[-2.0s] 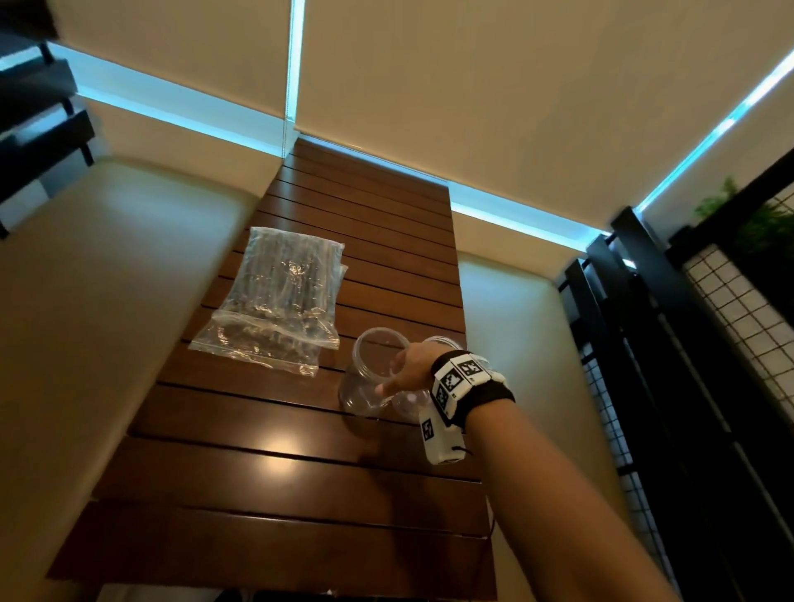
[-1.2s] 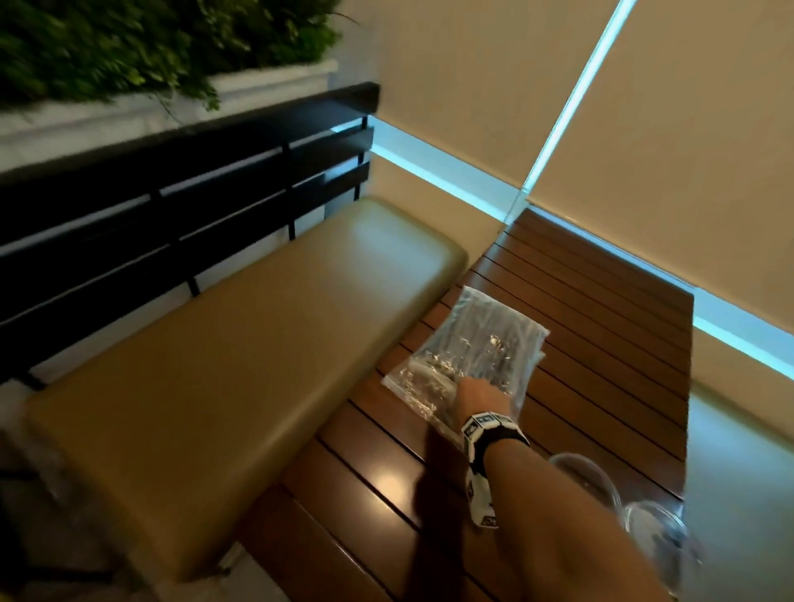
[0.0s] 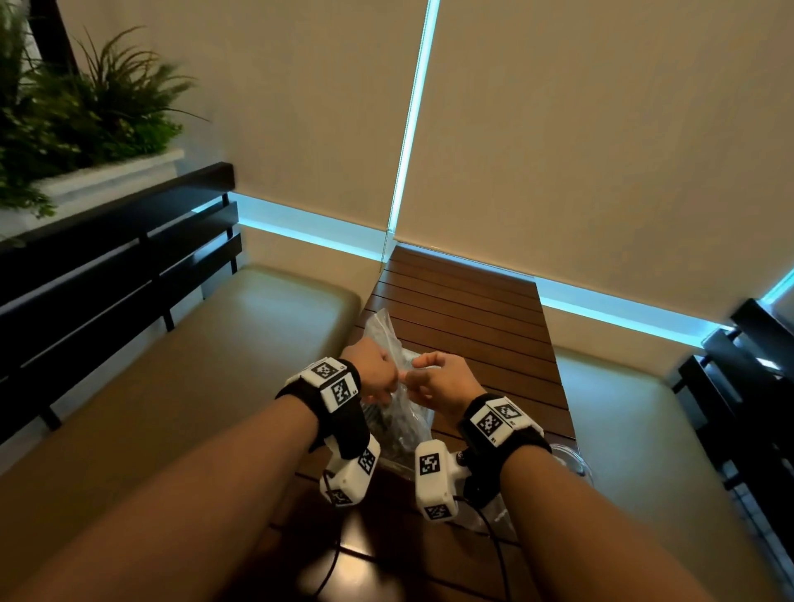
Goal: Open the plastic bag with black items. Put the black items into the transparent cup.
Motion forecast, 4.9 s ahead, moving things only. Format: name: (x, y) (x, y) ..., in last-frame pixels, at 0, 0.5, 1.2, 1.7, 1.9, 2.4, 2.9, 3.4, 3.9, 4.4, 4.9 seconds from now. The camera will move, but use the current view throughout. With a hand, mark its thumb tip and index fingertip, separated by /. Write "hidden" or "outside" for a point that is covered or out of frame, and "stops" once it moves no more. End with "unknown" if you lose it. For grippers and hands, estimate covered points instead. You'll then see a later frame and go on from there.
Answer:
clear zip bag of black straws: (395, 397) (387, 392) (391, 392) (392, 394) (388, 397) (393, 396) (385, 397) (400, 378) (383, 383) (383, 390) (381, 382)
left hand: (397, 378)/(396, 384) (390, 355)/(391, 372) (387, 339)/(390, 360) (385, 355)/(388, 363) (383, 343)/(380, 357) (347, 351)/(338, 363) (336, 366)/(351, 365) (385, 333)/(428, 301) (389, 335)/(432, 317) (399, 352)/(442, 335) (381, 335)/(429, 316)
right hand: (401, 383)/(414, 364) (399, 374)/(399, 364) (402, 357)/(399, 349) (402, 361)/(396, 370) (403, 354)/(400, 360) (463, 353)/(454, 351) (445, 348)/(433, 345) (405, 337)/(396, 330) (391, 351)/(400, 356) (382, 342)/(404, 350) (363, 379)/(364, 385)

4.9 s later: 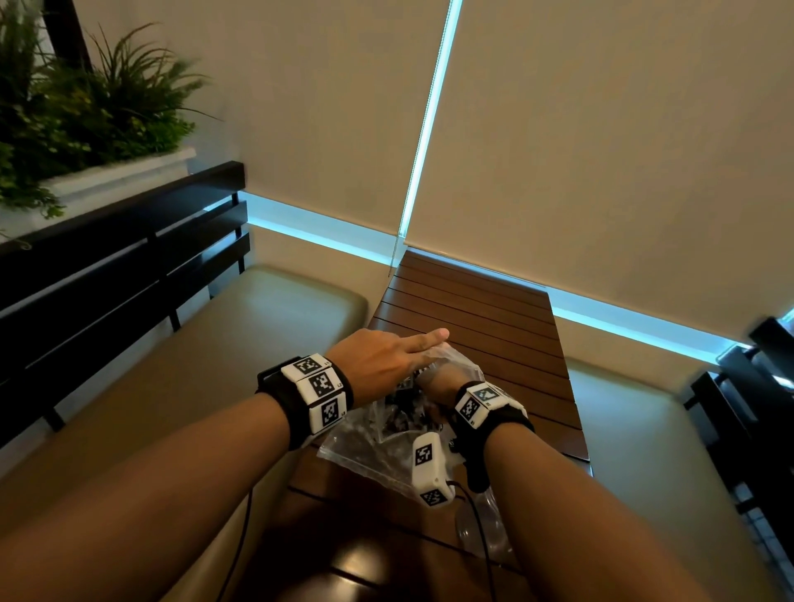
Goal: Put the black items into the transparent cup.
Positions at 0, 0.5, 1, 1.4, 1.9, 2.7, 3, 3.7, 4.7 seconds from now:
clear zip bag of black straws: (399, 412) (418, 388) (433, 397) (461, 425) (484, 421) (484, 421) (484, 421) (484, 421) (470, 409)
bunch of wrapped black straws: hidden (421, 374) (486, 391) (520, 355) (524, 389) (533, 472) (530, 473) (522, 483) (527, 464)
left hand: (399, 359)/(450, 341) (394, 386)/(419, 355) (429, 405)/(427, 397) (455, 416)/(442, 421) (542, 335)/(528, 281) (572, 453)/(556, 436) (534, 429)/(522, 443) (494, 484)/(482, 477) (432, 428)/(428, 433)
right hand: (378, 404)/(379, 411) (429, 371)/(445, 385) (500, 406)/(523, 416) (526, 394)/(557, 411) (489, 438)/(514, 442) (506, 471)/(511, 470) (499, 465)/(515, 439) (512, 444)/(519, 440) (446, 454)/(454, 456)

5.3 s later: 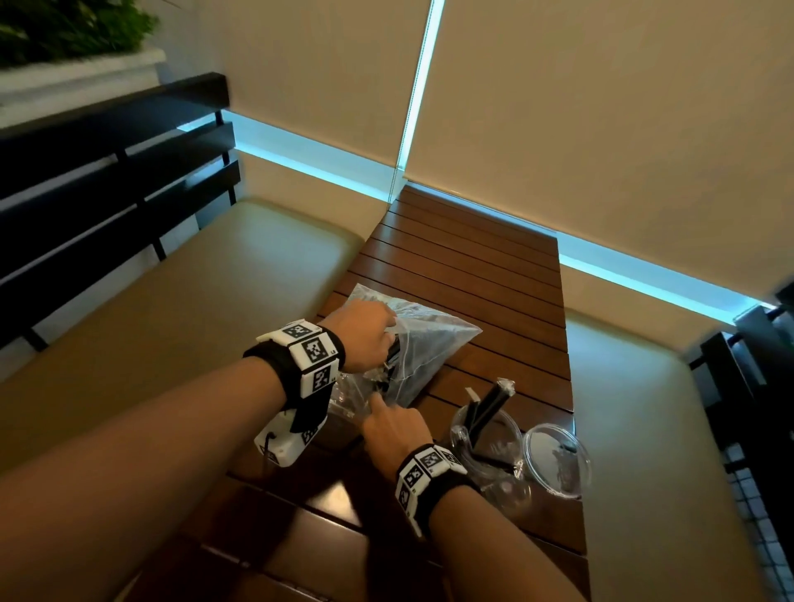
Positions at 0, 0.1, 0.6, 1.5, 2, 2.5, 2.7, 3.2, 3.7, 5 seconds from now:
clear zip bag of black straws: (412, 349) (414, 346) (411, 333) (372, 348) (357, 368) (366, 355) (367, 354) (381, 360) (393, 353) (371, 355)
bunch of wrapped black straws: hidden hidden hidden hidden hidden hidden (365, 368) (458, 331) (513, 283) (541, 312)
empty clear straw wrapper: hidden hidden hidden hidden hidden hidden hidden (450, 353) (474, 308) (495, 294)
left hand: (391, 331)/(396, 321) (390, 329)/(393, 315) (392, 301)/(378, 317) (375, 323)/(386, 317) (360, 354)/(383, 346) (352, 350)/(380, 342) (351, 341)/(376, 328) (384, 343)/(395, 324) (461, 356)/(468, 335) (527, 306)/(558, 283)
right hand: (374, 428)/(368, 415) (372, 424)/(358, 405) (382, 350)/(375, 346) (368, 333)/(369, 332) unknown

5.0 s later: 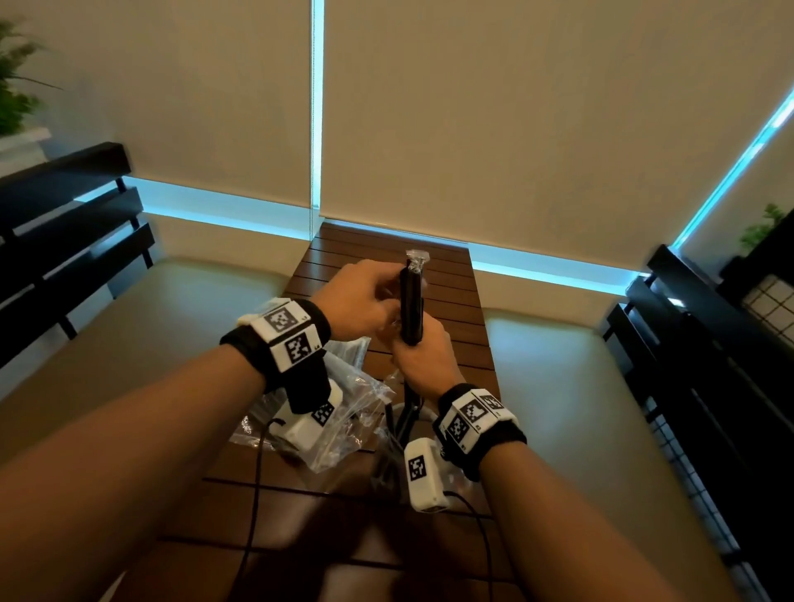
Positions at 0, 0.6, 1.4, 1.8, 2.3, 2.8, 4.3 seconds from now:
clear zip bag of black straws: (337, 403) (337, 403) (337, 403) (337, 403) (337, 403) (337, 403) (221, 391)
bunch of wrapped black straws: (412, 310) (443, 331) (415, 404) (396, 440) (389, 440) (388, 441) hidden
empty clear straw wrapper: (392, 304) (373, 417) (350, 550) stops
left hand: (402, 307)/(423, 284) (263, 383)/(274, 387) (379, 402)/(374, 397) (382, 425)/(379, 413) (362, 429)/(347, 431) (350, 451)/(320, 405) (281, 388)/(291, 388)
right hand: (376, 321)/(385, 330) (421, 330)/(423, 341) (409, 362)/(411, 357) (395, 384)/(399, 368) (388, 397)/(389, 398) (380, 384)/(408, 366) (289, 427)/(292, 414)

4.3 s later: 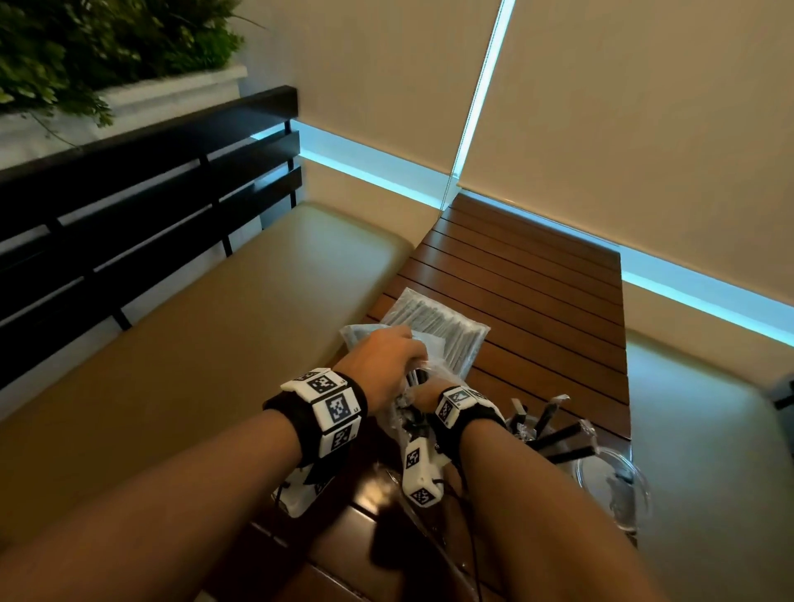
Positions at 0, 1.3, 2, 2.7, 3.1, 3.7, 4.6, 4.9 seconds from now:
clear zip bag of black straws: (403, 370) (461, 367) (537, 426) stops
bunch of wrapped black straws: hidden (516, 355) (487, 279) (533, 195) (534, 233) (537, 292) (618, 289) (680, 337)
left hand: (413, 362)/(422, 364) (444, 316)/(426, 327) (518, 303)/(513, 299) (607, 196)/(570, 217) (546, 265)/(523, 270) (551, 311)/(538, 306) (517, 337)/(508, 338) (525, 402)/(498, 398)
right hand: (403, 398)/(407, 386) (545, 394)/(549, 396) (487, 340)/(492, 327) (476, 349)/(499, 365) (503, 345)/(497, 307) (560, 236)/(560, 272) (646, 250)/(643, 257) (699, 291)/(703, 300)

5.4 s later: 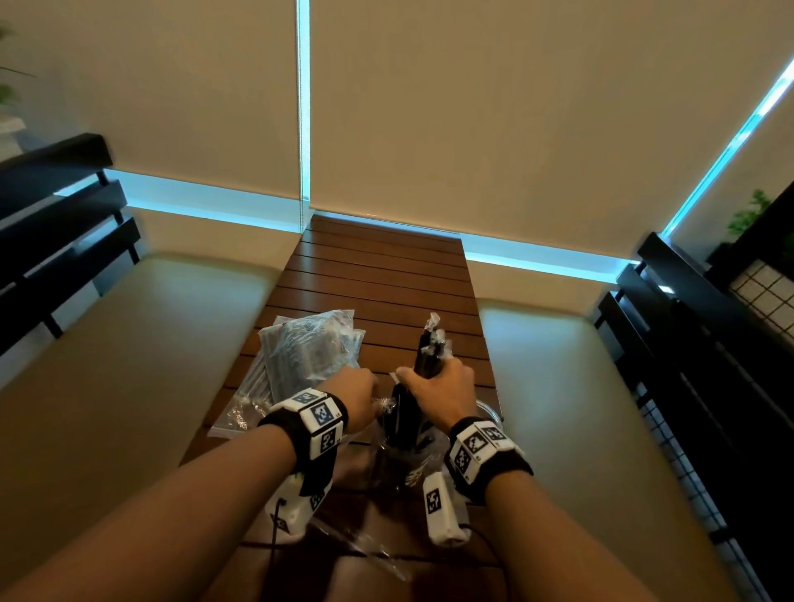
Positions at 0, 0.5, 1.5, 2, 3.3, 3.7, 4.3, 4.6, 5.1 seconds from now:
clear zip bag of black straws: (313, 360) (313, 360) (313, 360) (313, 360) (311, 373) (285, 380) (283, 383) (288, 380) (320, 382)
bunch of wrapped black straws: (416, 385) (399, 397) (394, 407) (393, 407) (396, 398) stops
bunch of wrapped black straws: hidden hidden hidden hidden hidden hidden hidden (307, 362) (366, 346)
left hand: (383, 403)/(373, 405) (377, 402)/(368, 409) (368, 422)/(366, 430) (377, 427)/(373, 432) (297, 344)/(299, 352) (301, 329)/(304, 333) (293, 334)/(296, 330) (280, 336)/(283, 335) (288, 351)/(287, 356)
right hand: (397, 366)/(415, 382) (395, 337)/(397, 321) (379, 376)/(377, 361) (375, 401)/(381, 384) (317, 376)/(314, 379) (294, 382)/(307, 386) (289, 394)/(298, 386) (311, 378)/(318, 381) (376, 350)/(418, 361)

